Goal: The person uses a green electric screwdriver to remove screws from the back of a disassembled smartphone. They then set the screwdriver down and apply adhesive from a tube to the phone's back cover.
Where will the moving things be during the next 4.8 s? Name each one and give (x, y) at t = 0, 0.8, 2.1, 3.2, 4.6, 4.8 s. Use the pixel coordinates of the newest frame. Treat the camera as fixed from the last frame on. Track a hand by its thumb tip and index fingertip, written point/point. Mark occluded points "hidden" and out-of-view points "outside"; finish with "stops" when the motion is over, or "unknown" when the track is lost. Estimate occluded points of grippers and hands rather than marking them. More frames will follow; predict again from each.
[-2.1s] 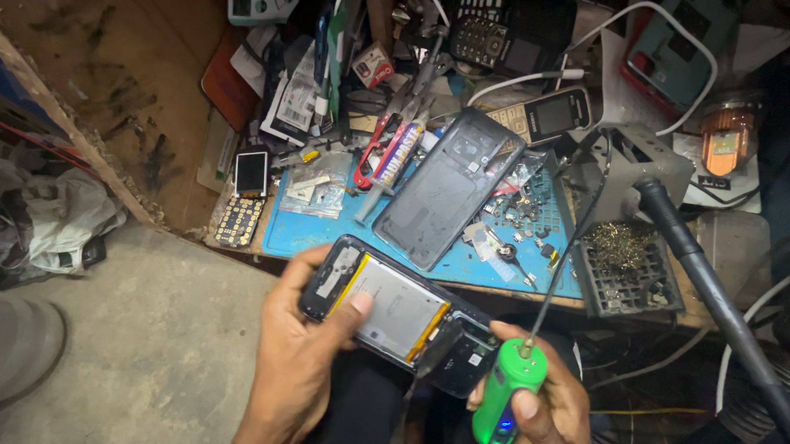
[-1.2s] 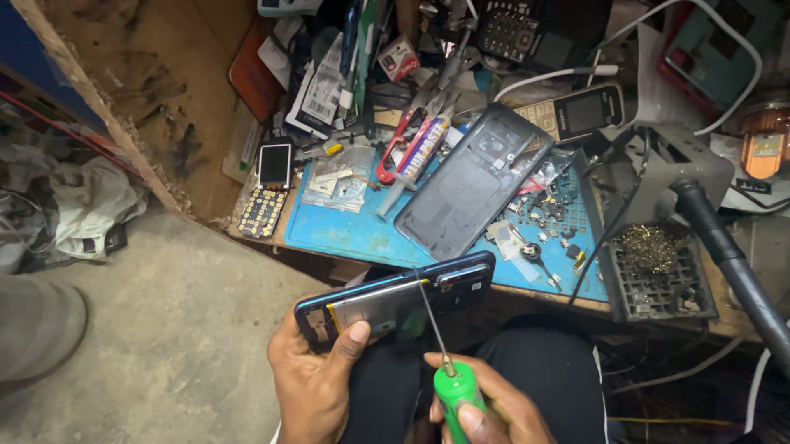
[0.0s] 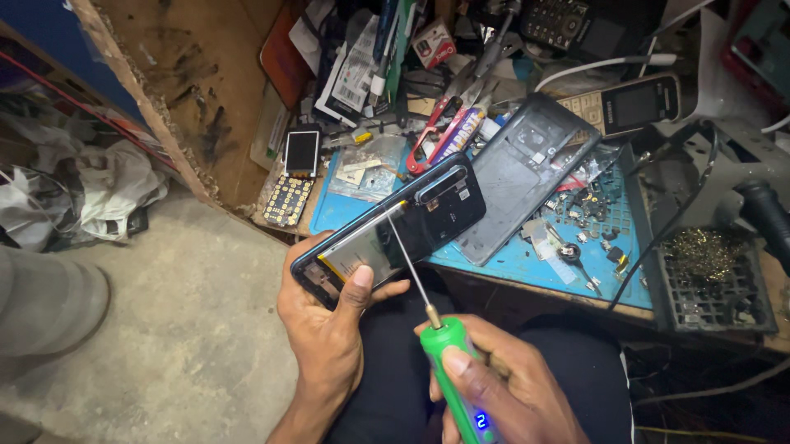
green electric screwdriver: (457, 376) (457, 380) (443, 386) (422, 400) (414, 403) (422, 398)
right hand: (459, 362)/(432, 335) (453, 367)/(429, 343) (442, 384)/(426, 357) (411, 405)/(404, 374) (396, 414)/(397, 376) (411, 404)/(404, 371)

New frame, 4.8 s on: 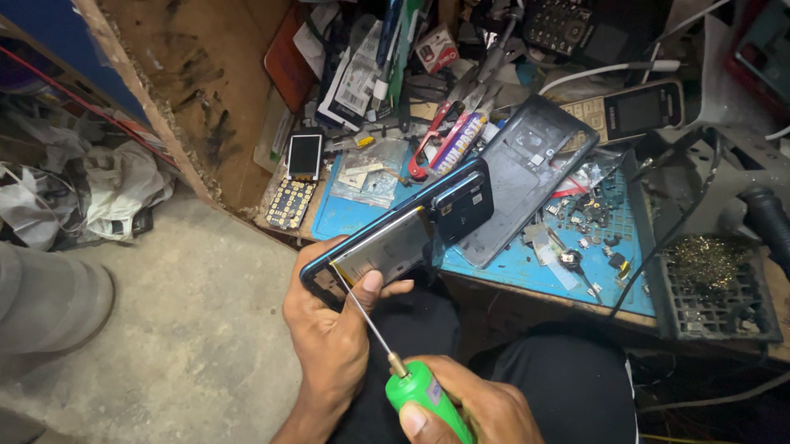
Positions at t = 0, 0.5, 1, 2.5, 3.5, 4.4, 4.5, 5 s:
green electric screwdriver: (426, 403) (457, 385) (495, 375) (519, 363) (519, 364) (527, 359) stops
right hand: (415, 409)/(408, 376) (444, 388)/(433, 358) (492, 361)/(473, 331) (508, 340)/(497, 310) (508, 343)/(501, 312) (517, 339)/(505, 310) stops

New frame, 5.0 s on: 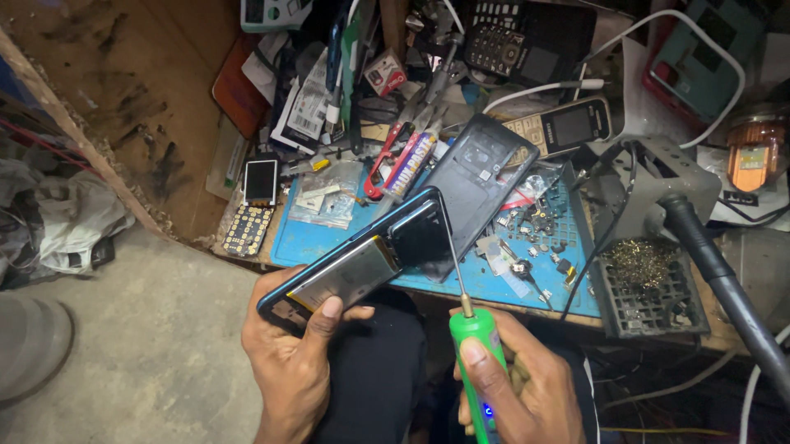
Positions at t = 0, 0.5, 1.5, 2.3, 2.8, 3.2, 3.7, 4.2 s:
smartphone with exposed battery: (354, 261) (352, 261) (357, 259) (346, 266) (403, 321) (433, 348) (440, 381) (443, 374)
green electric screwdriver: (479, 368) (479, 366) (474, 358) (472, 356) (475, 363) (494, 374) (499, 397) (503, 396)
left hand: (333, 296)/(317, 274) (333, 295)/(316, 274) (335, 292)/(318, 271) (332, 298)/(318, 279) (381, 355)/(368, 337) (370, 319)/(377, 288) (432, 285)/(432, 271) (436, 278)/(435, 265)
right hand: (470, 347)/(460, 320) (470, 345)/(461, 318) (461, 346)/(460, 318) (473, 343)/(462, 303) (495, 378)/(461, 308) (518, 385)/(467, 323) (520, 416)/(465, 347) (520, 410)/(469, 345)

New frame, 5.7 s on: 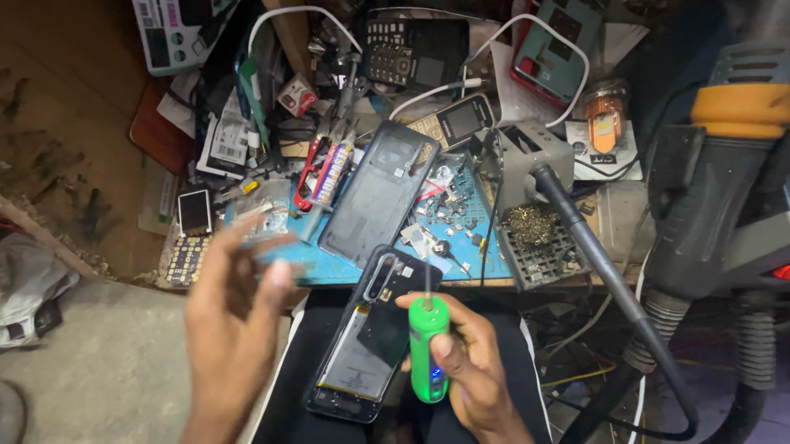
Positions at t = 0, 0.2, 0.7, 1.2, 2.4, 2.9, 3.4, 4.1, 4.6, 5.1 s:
smartphone with exposed battery: (374, 334) (382, 318) (335, 264) (331, 271) (290, 257) (306, 263) (324, 275) (318, 280) (311, 280) (305, 279)
green electric screwdriver: (428, 347) (436, 339) (430, 351) (413, 362) (402, 372) (412, 357) (395, 374) (399, 368) (403, 377) (415, 380)
left hand: (283, 269)/(260, 219) (328, 342)/(317, 299) (283, 296)/(293, 282) (286, 301)/(295, 284) (222, 301)/(246, 263) (209, 307)/(264, 257) (273, 302)/(290, 262) (314, 304)/(288, 273) (307, 306)/(283, 274) (302, 304)/(282, 279)
right hand: (440, 344)/(404, 303) (463, 325)/(422, 292) (452, 337)/(413, 293) (427, 347)/(392, 306) (386, 348)/(368, 328) (412, 334)/(388, 303) (382, 359)/(364, 325) (386, 349)/(371, 314) (397, 342)/(370, 321) (404, 356)/(387, 333)

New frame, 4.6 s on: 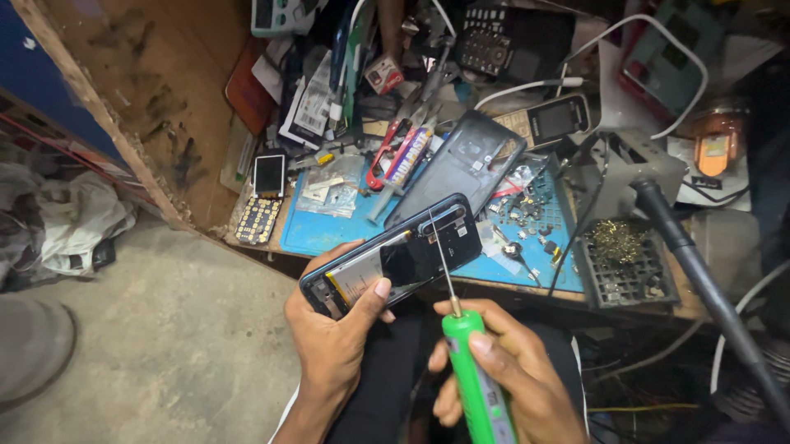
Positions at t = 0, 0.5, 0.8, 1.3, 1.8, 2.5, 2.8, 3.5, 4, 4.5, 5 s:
green electric screwdriver: (476, 374) (487, 379) (485, 380) (477, 380) (453, 388) (439, 389) (422, 397) (433, 391) (441, 386) (450, 382) (467, 378)
right hand: (479, 337)/(442, 310) (483, 352)/(455, 325) (481, 360)/(454, 329) (473, 367)/(449, 331) (445, 380)/(427, 346) (436, 389)/(420, 349) (416, 404)/(400, 366) (428, 396)/(417, 358) (435, 388)/(421, 352) (442, 380)/(433, 343) (459, 365)/(448, 329)

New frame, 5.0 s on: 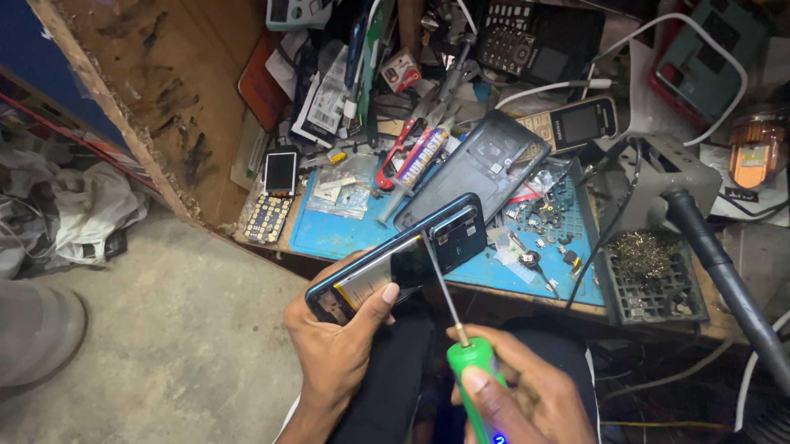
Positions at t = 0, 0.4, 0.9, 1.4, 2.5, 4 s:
green electric screwdriver: (480, 391) (510, 378) (500, 380) (502, 379) (499, 378) (439, 403)
right hand: (473, 377)/(461, 338) (507, 352)/(495, 315) (493, 359)/(483, 323) (495, 356)/(487, 320) (494, 353)/(489, 318) (424, 412)/(419, 363)

